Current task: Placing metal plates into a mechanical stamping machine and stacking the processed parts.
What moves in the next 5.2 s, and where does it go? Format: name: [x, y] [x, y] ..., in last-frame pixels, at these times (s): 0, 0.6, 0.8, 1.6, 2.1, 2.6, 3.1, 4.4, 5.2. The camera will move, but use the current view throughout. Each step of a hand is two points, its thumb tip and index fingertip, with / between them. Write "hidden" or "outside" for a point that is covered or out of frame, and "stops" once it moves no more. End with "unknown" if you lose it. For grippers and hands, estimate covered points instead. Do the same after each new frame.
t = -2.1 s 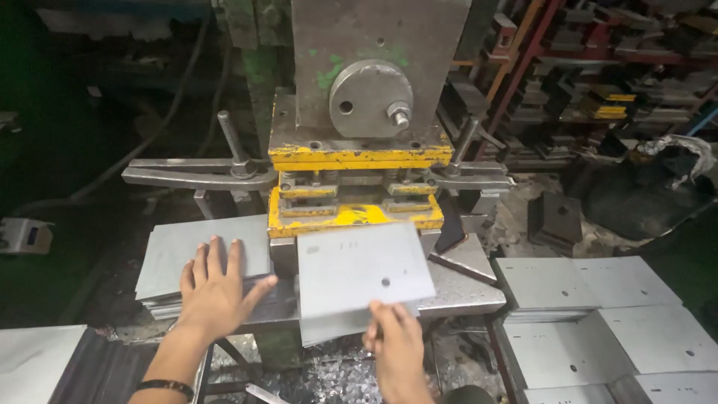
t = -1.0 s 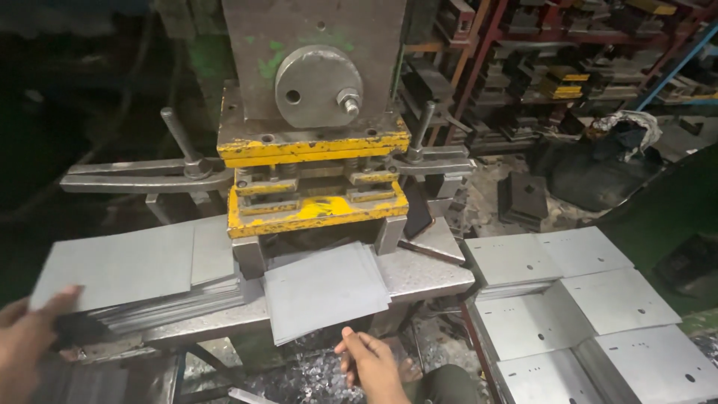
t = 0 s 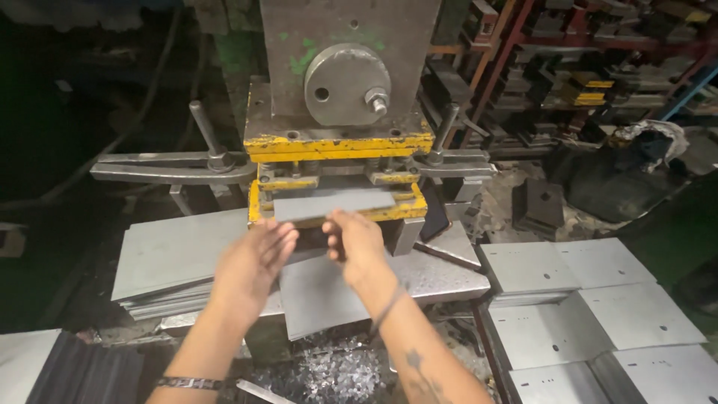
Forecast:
gray metal plate: [333, 203] [326, 193] [324, 190] [337, 204] [336, 287] stops
gray metal plate: [179, 254] [179, 254] [179, 254] [179, 254] [172, 250] [175, 252] [166, 249] stops
left hand: [261, 222]/[274, 225] [246, 273]/[205, 230] [249, 275]/[203, 230] [251, 278]/[203, 234] [179, 268]/[97, 239] [104, 268]/[104, 282] [87, 266]/[88, 281] [69, 279]/[82, 284] [70, 279]/[86, 283]
right hand: [338, 213]/[333, 217] [336, 190]/[334, 201] [334, 188]/[330, 201] [341, 212]/[340, 219] [362, 319]/[357, 345] [363, 332]/[358, 358] [365, 336]/[359, 359] [359, 347]/[353, 372] [360, 348]/[352, 374]

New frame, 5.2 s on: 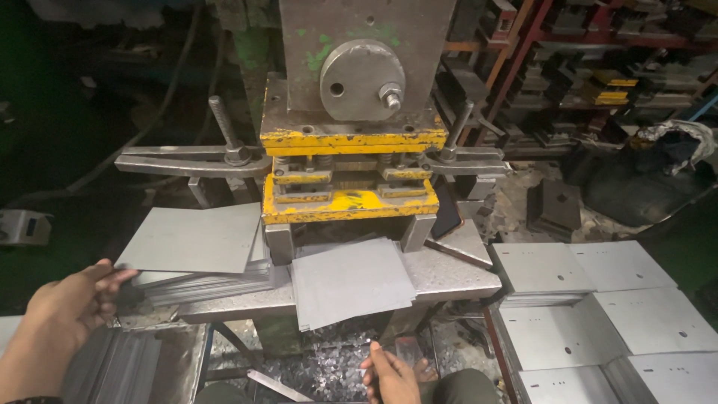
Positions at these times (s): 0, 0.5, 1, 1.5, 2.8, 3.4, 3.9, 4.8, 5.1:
gray metal plate: [191, 240] [194, 239] [197, 241] [197, 243] [190, 244] [147, 225] [259, 267] [357, 214] [345, 199]
left hand: [101, 264]/[115, 268] [113, 263]/[123, 269] [125, 269]/[127, 274] [125, 270]/[128, 274] [125, 263]/[114, 278] [49, 228]/[62, 234] [280, 319]/[283, 296] [256, 277]/[217, 234] [259, 282]/[213, 235]
right hand: [375, 344]/[367, 369] [374, 347]/[366, 370] [373, 348]/[366, 372] [373, 350]/[366, 373] [375, 356]/[367, 378] [364, 347]/[356, 369] [280, 355]/[286, 307] [407, 226]/[397, 225] [385, 205]/[379, 209]

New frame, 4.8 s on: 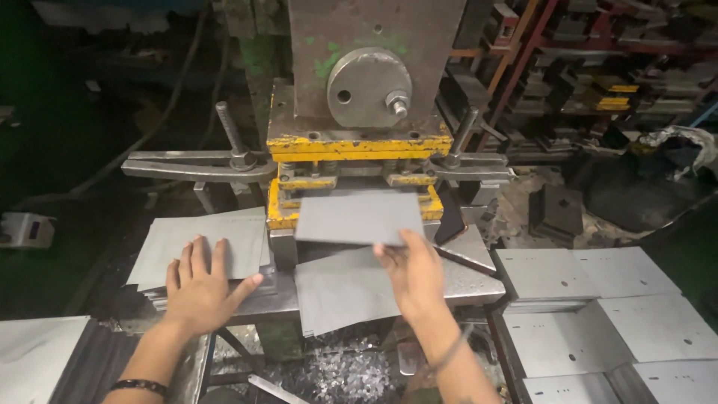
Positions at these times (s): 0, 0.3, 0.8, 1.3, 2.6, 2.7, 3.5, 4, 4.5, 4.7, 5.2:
gray metal plate: [359, 218] [347, 202] [347, 198] [345, 190] [343, 191] [342, 191] [353, 198] [358, 287] [335, 294] stops
gray metal plate: [191, 245] [191, 245] [191, 245] [191, 245] [191, 245] [191, 245] [191, 245] [188, 242] [332, 273] [364, 240] [348, 199]
left hand: [258, 281]/[219, 237] [261, 285]/[216, 239] [263, 288]/[216, 238] [263, 288]/[214, 238] [264, 289]/[216, 237] [264, 288]/[215, 237] [263, 290]/[214, 238] [213, 274]/[220, 253] [241, 237]/[250, 250] [301, 260]/[309, 261] [268, 231]/[277, 229]
right hand: [408, 230]/[398, 228] [387, 209]/[381, 212] [382, 205]/[380, 204] [357, 188]/[355, 189] [352, 187]/[354, 198] [352, 189]/[353, 199] [363, 203]/[363, 207] [382, 318]/[373, 344] [319, 347]/[310, 345] [354, 281]/[348, 268] [344, 205]/[339, 209]

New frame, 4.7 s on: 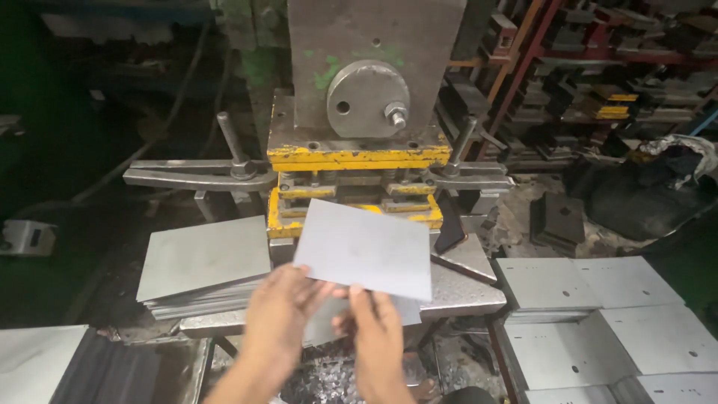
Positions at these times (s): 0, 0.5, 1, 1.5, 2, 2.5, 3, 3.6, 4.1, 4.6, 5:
gray metal plate: [365, 249] [349, 208] [344, 204] [343, 202] [343, 202] [339, 201] [328, 301] stops
gray metal plate: [205, 257] [205, 257] [205, 257] [205, 257] [205, 257] [205, 257] [196, 258] [267, 323] [349, 214] [338, 202] [342, 200]
left hand: [302, 269]/[310, 270] [270, 240]/[278, 238] [264, 273]/[230, 237] [268, 296]/[233, 239] [268, 301]/[234, 239] [267, 304]/[232, 244] [232, 291]/[233, 252] [273, 250]/[268, 262] [256, 286]/[218, 241] [264, 298]/[217, 245] [264, 299]/[218, 244]
right hand: [354, 290]/[348, 277] [345, 214]/[340, 218] [351, 199]/[348, 206] [353, 197]/[348, 206] [352, 201]/[344, 205] [352, 206]/[351, 210] [373, 334]/[363, 357] [302, 335]/[290, 333] [359, 220]/[355, 221] [349, 202]/[346, 204] [355, 200]/[356, 207]

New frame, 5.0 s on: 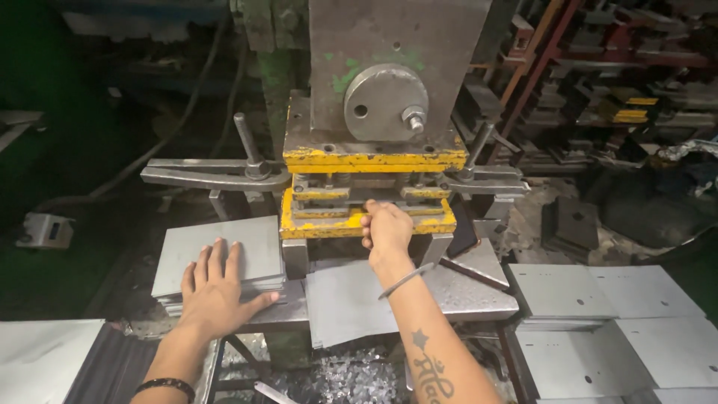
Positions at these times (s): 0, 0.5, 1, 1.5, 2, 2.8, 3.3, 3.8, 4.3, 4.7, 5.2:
gray metal plate: [359, 203] [359, 204] [356, 205] [370, 259] [350, 304] stops
gray metal plate: [210, 249] [210, 249] [210, 249] [210, 249] [233, 256] [362, 216] [359, 203] [355, 203] stops
left hand: [276, 298]/[232, 242] [274, 297]/[231, 242] [275, 297]/[230, 243] [264, 297]/[229, 241] [221, 231]/[192, 234] [254, 279]/[231, 246] [257, 287]/[231, 245] stops
right hand: [370, 202]/[370, 209] [369, 205]/[363, 212] [365, 190]/[368, 196] [387, 289]/[386, 304] [350, 330]/[339, 337] [388, 212]/[381, 210] [375, 201]/[369, 206] [362, 205]/[360, 203] [366, 201]/[365, 206] [365, 202]/[364, 208] [361, 185]/[364, 189]

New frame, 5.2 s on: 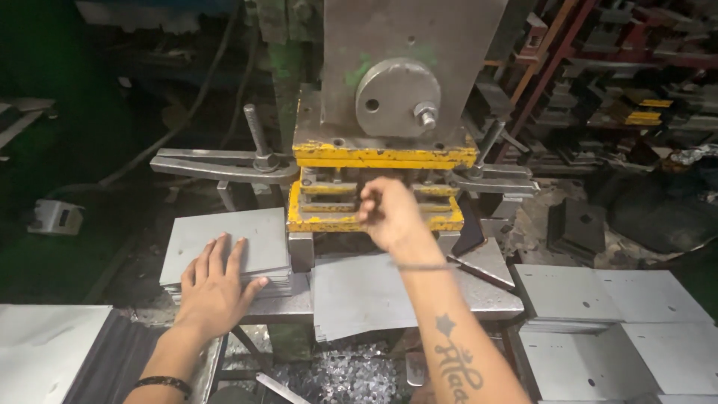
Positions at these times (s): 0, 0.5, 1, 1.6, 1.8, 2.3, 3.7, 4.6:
gray metal plate: [360, 200] [378, 236] [363, 296] [363, 296] [363, 296] [363, 296] [363, 296] hidden
gray metal plate: [224, 240] [224, 240] [245, 249] [379, 245] [371, 218] [362, 201] [363, 198] [370, 282]
left hand: [263, 280]/[238, 240] [263, 284]/[237, 243] [223, 210]/[202, 214] [265, 263]/[240, 236] [272, 278]/[239, 235] [273, 279]/[240, 237] [272, 278]/[237, 237] [260, 280]/[237, 241]
right hand: [370, 183]/[373, 186] [387, 271]/[384, 278] [369, 322]/[360, 332] [405, 271]/[399, 266] [395, 221]/[390, 222] [370, 202]/[368, 204] [379, 187]/[381, 192] [391, 320]/[377, 333]

